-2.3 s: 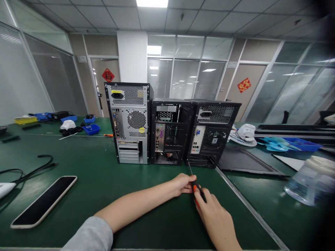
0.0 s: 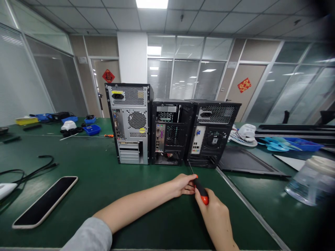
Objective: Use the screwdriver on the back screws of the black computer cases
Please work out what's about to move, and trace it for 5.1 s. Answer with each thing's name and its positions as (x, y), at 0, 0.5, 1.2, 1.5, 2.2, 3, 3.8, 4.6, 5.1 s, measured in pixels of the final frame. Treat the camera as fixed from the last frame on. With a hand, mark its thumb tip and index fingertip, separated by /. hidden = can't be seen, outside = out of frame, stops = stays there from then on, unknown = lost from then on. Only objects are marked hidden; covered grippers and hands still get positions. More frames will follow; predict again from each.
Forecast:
right hand: (197, 192)/(199, 193) (197, 188)/(202, 186) (201, 188)/(205, 191) (205, 186)/(206, 192) (204, 188)/(205, 195) (201, 189)/(198, 191) (201, 191)/(201, 191) (196, 197)/(197, 186) (198, 196)/(198, 188)

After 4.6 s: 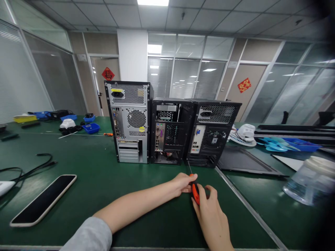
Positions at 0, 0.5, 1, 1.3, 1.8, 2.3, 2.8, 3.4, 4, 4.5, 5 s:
left hand: (197, 175)/(194, 181) (198, 175)/(194, 182) (196, 175)/(194, 183) (196, 177)/(196, 183) (194, 179)/(197, 183) (192, 180)/(197, 182) (193, 180)/(197, 183) (192, 179)/(198, 182) (193, 179)/(198, 183) stops
right hand: (195, 196)/(196, 186) (197, 195)/(197, 187) (194, 194)/(200, 188) (195, 194)/(200, 189) (195, 193)/(199, 192) (196, 189)/(199, 190) (198, 188)/(200, 189) (200, 186)/(202, 189) (204, 186)/(204, 190) (202, 187)/(200, 191) (202, 190)/(198, 188)

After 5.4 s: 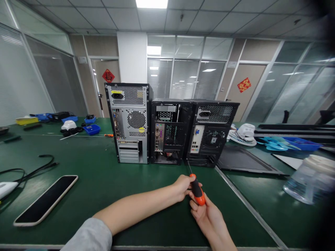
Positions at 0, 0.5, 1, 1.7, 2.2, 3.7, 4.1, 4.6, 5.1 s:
left hand: (193, 177)/(198, 182) (194, 175)/(198, 180) (197, 176)/(196, 180) (201, 175)/(197, 183) (201, 175)/(196, 184) (195, 176)/(196, 179) (193, 177)/(195, 179) (191, 178)/(196, 179) (194, 175)/(196, 181)
right hand: (200, 192)/(195, 189) (205, 192)/(209, 189) (195, 197)/(197, 185) (196, 195)/(196, 189) (195, 193)/(197, 189) (195, 186)/(200, 190) (197, 186)/(200, 190) (199, 185)/(201, 189) (201, 186)/(201, 190)

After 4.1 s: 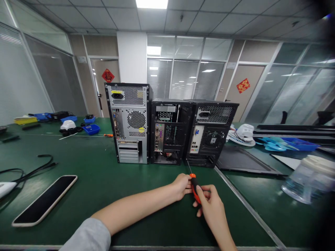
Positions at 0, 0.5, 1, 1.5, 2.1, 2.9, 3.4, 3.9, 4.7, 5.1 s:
right hand: (196, 186)/(200, 190) (199, 185)/(201, 189) (200, 186)/(201, 190) (200, 188)/(198, 190) (200, 190)/(199, 187) (196, 195)/(196, 184) (195, 195)/(195, 186) (203, 193)/(205, 190) (197, 191)/(197, 188) (194, 187)/(199, 189)

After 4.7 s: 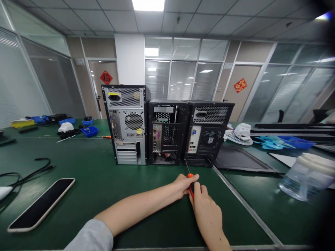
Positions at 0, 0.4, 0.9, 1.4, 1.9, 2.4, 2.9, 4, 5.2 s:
left hand: (201, 173)/(195, 183) (200, 174)/(194, 182) (197, 174)/(194, 182) (195, 175)/(193, 182) (195, 176)/(197, 181) (193, 177)/(196, 181) (193, 178)/(196, 181) (193, 175)/(198, 181) (193, 174)/(194, 181)
right hand: (195, 191)/(195, 188) (192, 187)/(197, 189) (193, 185)/(199, 194) (193, 185)/(199, 195) (196, 184)/(199, 192) (196, 182)/(197, 189) (200, 180)/(200, 190) (200, 182)/(202, 194) (197, 186)/(197, 191)

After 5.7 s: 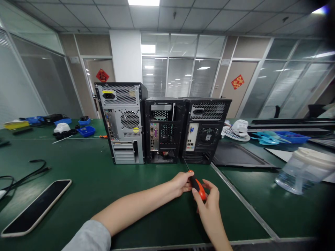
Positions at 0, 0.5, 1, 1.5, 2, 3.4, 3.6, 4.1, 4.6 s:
right hand: (194, 188)/(202, 181) (191, 189)/(195, 183) (192, 186)/(199, 188) (192, 185)/(198, 191) (192, 185)/(197, 188) (195, 180)/(194, 184) (196, 179)/(195, 183) (198, 179)/(196, 183) (191, 185)/(196, 184)

